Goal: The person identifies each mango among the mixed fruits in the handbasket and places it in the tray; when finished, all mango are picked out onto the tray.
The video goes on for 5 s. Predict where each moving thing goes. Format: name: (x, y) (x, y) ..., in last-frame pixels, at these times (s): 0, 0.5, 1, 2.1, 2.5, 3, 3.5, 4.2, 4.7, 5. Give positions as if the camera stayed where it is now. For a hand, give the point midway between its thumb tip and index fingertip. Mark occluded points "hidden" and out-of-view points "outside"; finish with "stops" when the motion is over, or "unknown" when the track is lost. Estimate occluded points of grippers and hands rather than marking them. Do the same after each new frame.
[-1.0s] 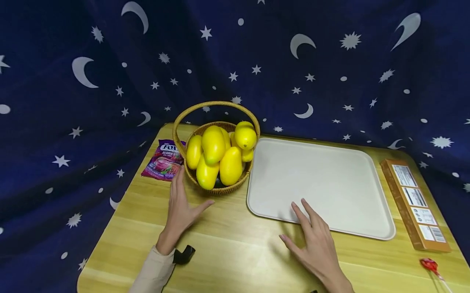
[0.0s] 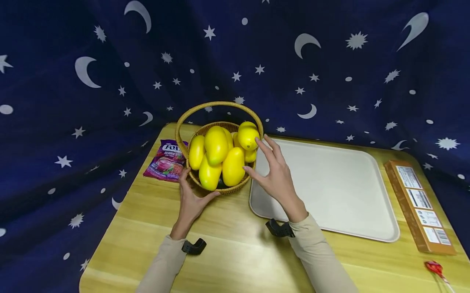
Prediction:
yellow mango: (248, 136) (246, 136) (246, 136) (264, 151) (277, 153) (274, 153) (274, 155) (272, 154) (268, 153) (266, 153)
right hand: (256, 154) (251, 143) (246, 140) (270, 165) (281, 163) (277, 161) (277, 161) (276, 158) (276, 158) (270, 159)

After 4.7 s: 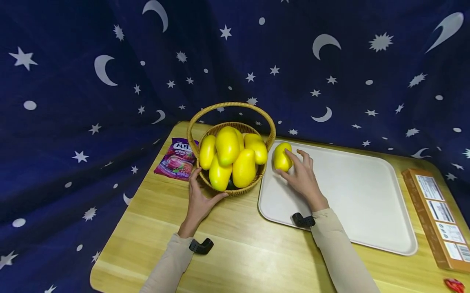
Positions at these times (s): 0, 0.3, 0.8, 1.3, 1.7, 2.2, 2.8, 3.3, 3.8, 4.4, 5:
yellow mango: (228, 146) (228, 146) (228, 146) (227, 145) (227, 145) (230, 144) (255, 152) (273, 155) (293, 155) (307, 157) (306, 159)
right hand: (288, 161) (282, 162) (240, 160) (227, 155) (227, 153) (232, 155) (257, 164) (276, 168) (299, 167) (312, 165) (311, 165)

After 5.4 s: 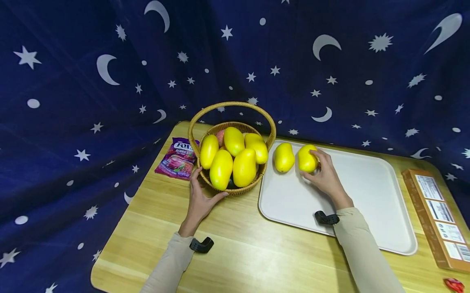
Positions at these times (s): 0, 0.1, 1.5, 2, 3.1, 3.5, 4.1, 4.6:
yellow mango: (245, 167) (245, 167) (245, 167) (240, 167) (255, 169) (263, 173) (277, 193) (277, 194)
right hand: (313, 163) (314, 164) (250, 173) (243, 173) (257, 176) (266, 180) (281, 199) (281, 199)

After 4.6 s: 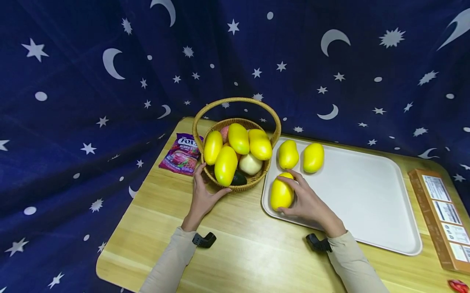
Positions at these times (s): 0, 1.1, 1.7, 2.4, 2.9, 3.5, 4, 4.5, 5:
yellow mango: (225, 165) (225, 165) (225, 165) (225, 167) (225, 166) (238, 171) (265, 173) (299, 185) (312, 195)
right hand: (285, 196) (285, 195) (280, 187) (223, 176) (222, 176) (235, 180) (264, 183) (299, 192) (311, 204)

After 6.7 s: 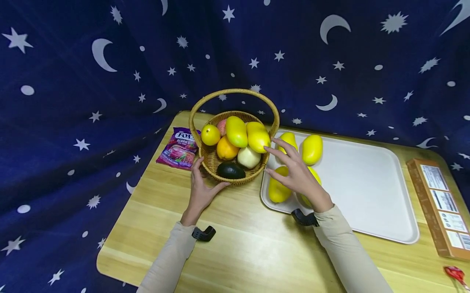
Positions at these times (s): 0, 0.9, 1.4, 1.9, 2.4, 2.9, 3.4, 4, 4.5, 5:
yellow mango: (258, 138) (254, 144) (257, 146) (266, 152) (287, 158) (313, 156) (337, 155) stops
right hand: (272, 162) (255, 149) (260, 156) (269, 164) (289, 172) (317, 168) (340, 165) (338, 163) stops

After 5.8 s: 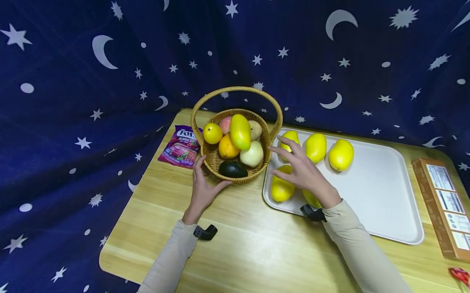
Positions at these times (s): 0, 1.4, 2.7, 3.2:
yellow mango: (240, 132) (240, 134) (268, 148) (288, 155)
right hand: (276, 161) (241, 142) (272, 160) (294, 169)

